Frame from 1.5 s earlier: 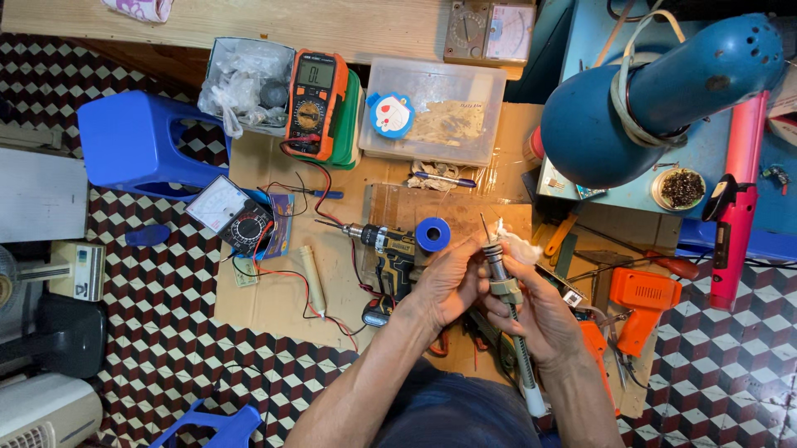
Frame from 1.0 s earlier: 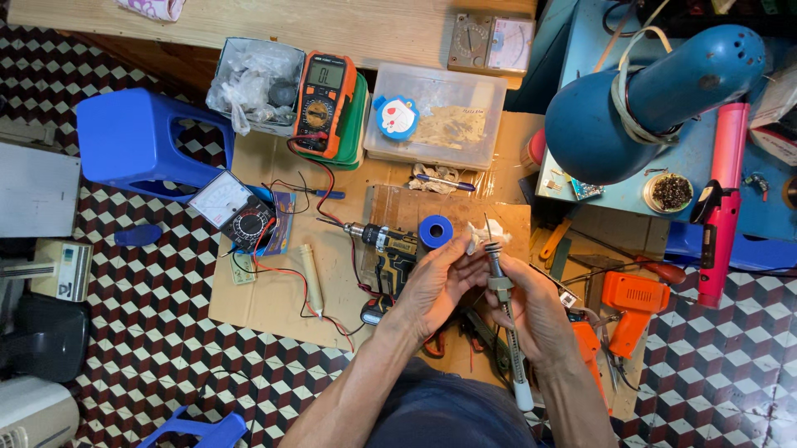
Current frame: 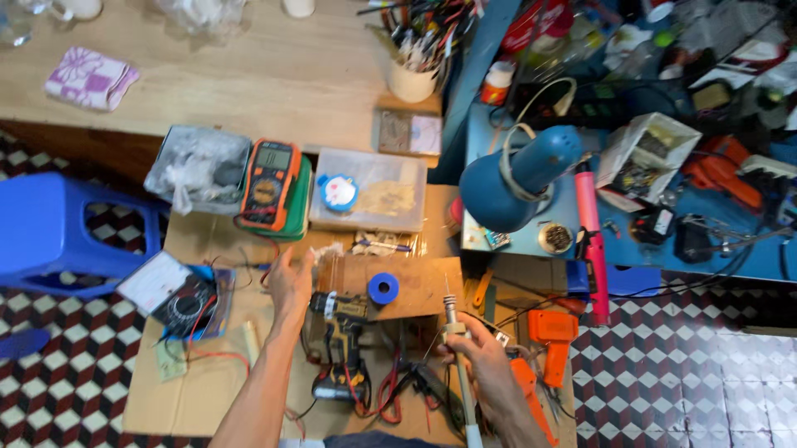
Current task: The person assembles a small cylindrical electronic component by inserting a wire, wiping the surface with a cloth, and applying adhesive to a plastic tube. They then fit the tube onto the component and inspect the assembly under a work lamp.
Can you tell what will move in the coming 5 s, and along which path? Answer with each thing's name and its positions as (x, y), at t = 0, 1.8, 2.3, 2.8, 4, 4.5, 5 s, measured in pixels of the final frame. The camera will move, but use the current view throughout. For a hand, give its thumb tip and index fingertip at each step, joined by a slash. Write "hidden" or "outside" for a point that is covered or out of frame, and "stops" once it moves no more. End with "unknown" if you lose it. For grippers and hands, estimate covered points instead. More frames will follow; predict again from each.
spring-loaded plunger rod with white end: (460, 367) hidden (394, 381) (318, 333) (322, 292) stops
crumpled white tissue: (327, 251) (376, 278) stops
beige plastic tube with white nozzle: (252, 345) (252, 345) (252, 345) (252, 345) (252, 345) (252, 345) (261, 360)
clear bottle with green cap: (629, 60) (649, 51) (616, 129) (571, 234) (542, 241) (551, 239) (551, 239)
right hand: (451, 336)/(444, 320) (638, 42)/(661, 30) unknown

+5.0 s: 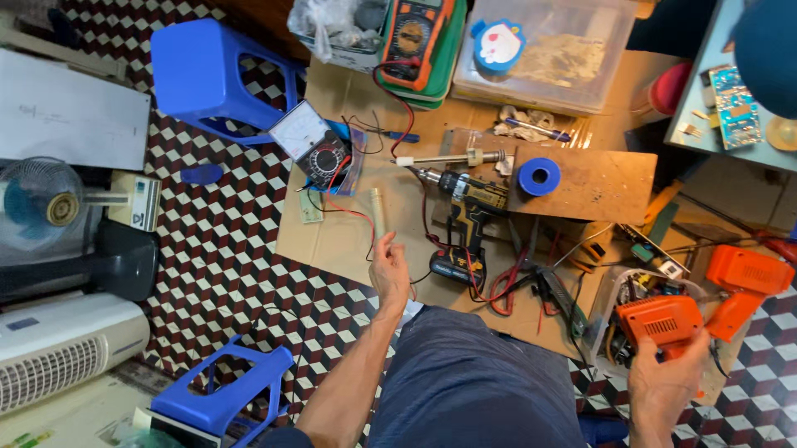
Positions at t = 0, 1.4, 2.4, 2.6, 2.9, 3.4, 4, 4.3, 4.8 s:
beige plastic tube with white nozzle: (379, 224) (654, 308) (709, 248) (689, 249) (621, 207) (596, 117) (612, 126) (622, 133) (616, 150)
left hand: (397, 238)/(392, 225) (684, 330)/(688, 284) (747, 234)/(735, 205) (760, 209)/(748, 172) (724, 171)/(707, 123) (668, 108)/(667, 71) (685, 121)/(689, 87) (680, 128)/(691, 94) (671, 138)/(685, 108)
right hand: (645, 339)/(700, 332) (670, 334)/(715, 307) (709, 233)/(728, 199) (693, 219)/(713, 180) (708, 227)/(738, 189) (757, 231)/(768, 213) outside outside outside

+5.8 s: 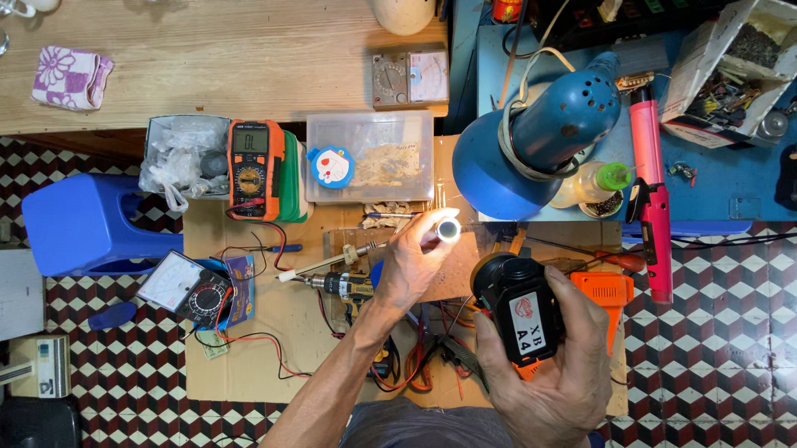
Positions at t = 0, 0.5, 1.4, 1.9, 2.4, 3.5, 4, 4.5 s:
beige plastic tube with white nozzle: (445, 231) (444, 234) (443, 238) (443, 239) (443, 243) (417, 231) (436, 291) (472, 289)
black flashlight with white label: (518, 311) (514, 314) (506, 325) (506, 324) (503, 329) (753, 157) (728, 169) (728, 169)
left hand: (454, 237)/(451, 210) (454, 241)/(450, 213) (452, 243)/(452, 213) (453, 247)/(451, 216) (451, 251)/(448, 219) (427, 245)/(415, 217) (405, 299)/(403, 272) (387, 303)/(372, 262)
right hand: (482, 317)/(556, 272) (475, 323)/(551, 281) (466, 331)/(544, 289) (470, 331)/(543, 291) (463, 336)/(538, 296) (716, 157)/(790, 136) (495, 299)/(473, 290) (461, 295)/(480, 279)

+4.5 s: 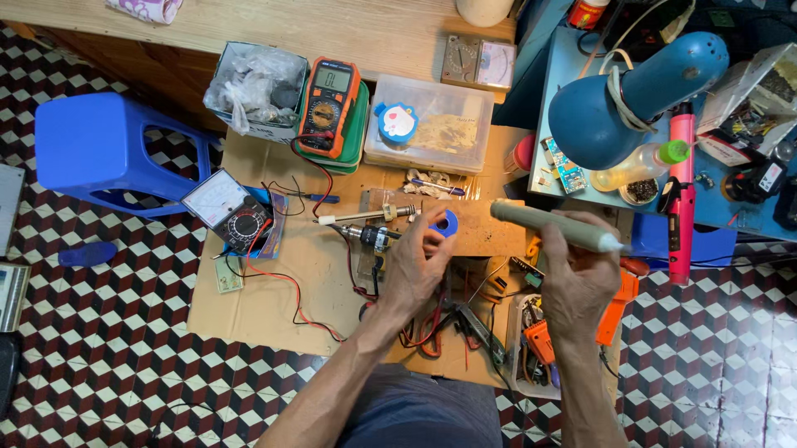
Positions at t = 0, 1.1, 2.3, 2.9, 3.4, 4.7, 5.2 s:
beige plastic tube with white nozzle: (555, 227) (515, 191) (519, 201) (580, 230) (542, 226) (546, 223) (545, 233)
left hand: (458, 241)/(445, 206) (452, 236)/(441, 189) (471, 260)/(483, 192) (502, 274)/(515, 221) (483, 274)/(478, 219) (473, 258)/(482, 198) (477, 259)/(485, 196)
right hand: (547, 229)/(562, 220) (499, 195)/(519, 184) (504, 203)/(522, 194) (569, 229)/(585, 223) (533, 225)/(549, 217) (532, 220)/(548, 215) (527, 231)/(540, 224)

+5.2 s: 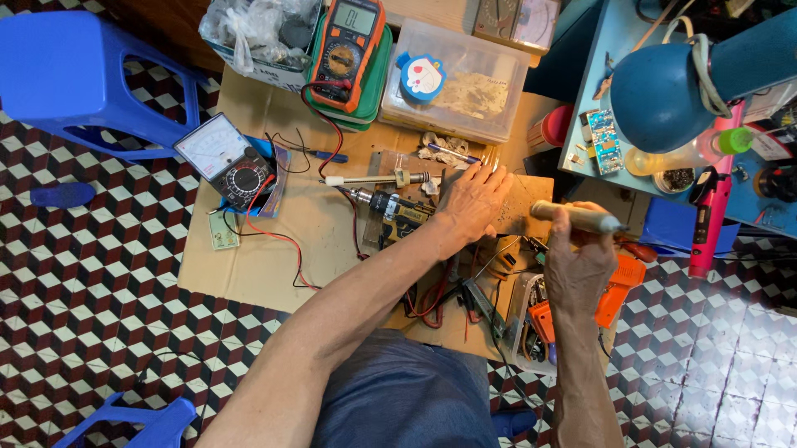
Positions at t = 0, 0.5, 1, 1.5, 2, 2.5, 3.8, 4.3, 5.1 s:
beige plastic tube with white nozzle: (577, 218) (591, 188) (551, 193) (581, 183) (561, 184) (554, 184) (538, 234) (541, 241) (608, 255)
right hand: (558, 215)/(572, 207) (564, 187)/(577, 181) (533, 190)/(541, 185) (551, 179)/(558, 178) (535, 182)/(541, 179) (534, 181)/(537, 181) (521, 228)/(539, 216) (515, 232)/(533, 221) (575, 238)/(587, 229)

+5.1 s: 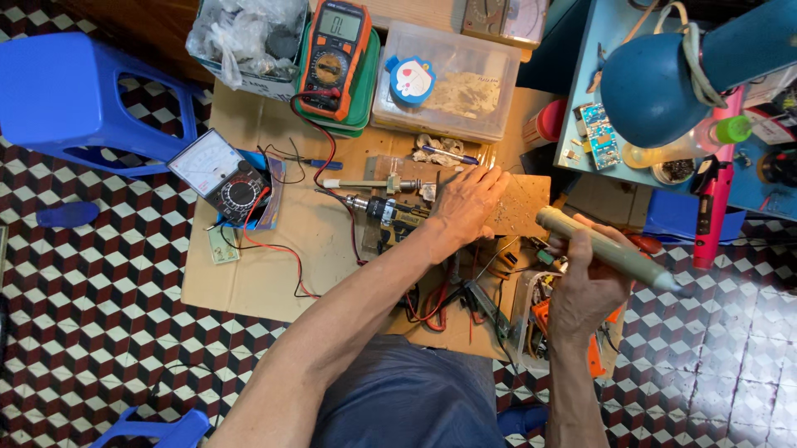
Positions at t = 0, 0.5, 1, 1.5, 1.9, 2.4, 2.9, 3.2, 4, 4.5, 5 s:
beige plastic tube with white nozzle: (608, 250) (605, 248) (598, 234) (639, 253) (625, 246) (598, 229) (583, 224) (574, 223) (560, 217) (557, 221) (643, 241)
left hand: (489, 238)/(505, 171) (489, 238)/(505, 172) (490, 237)/(505, 170) (547, 302)/(564, 251) (540, 274)/(544, 221) (505, 231)/(508, 168) (503, 234)/(505, 167) (502, 234)/(504, 165) (503, 234)/(505, 165) (503, 231)/(506, 160) (510, 232)/(512, 164)
right hand: (573, 235)/(585, 225) (582, 233)/(576, 232) (577, 222)/(575, 219) (624, 239)/(619, 234) (609, 231)/(601, 225) (574, 217)/(570, 214) (557, 215)/(560, 210) (547, 221)/(560, 211) (537, 212)/(544, 209) (529, 215)/(538, 213) (642, 230)/(631, 225)

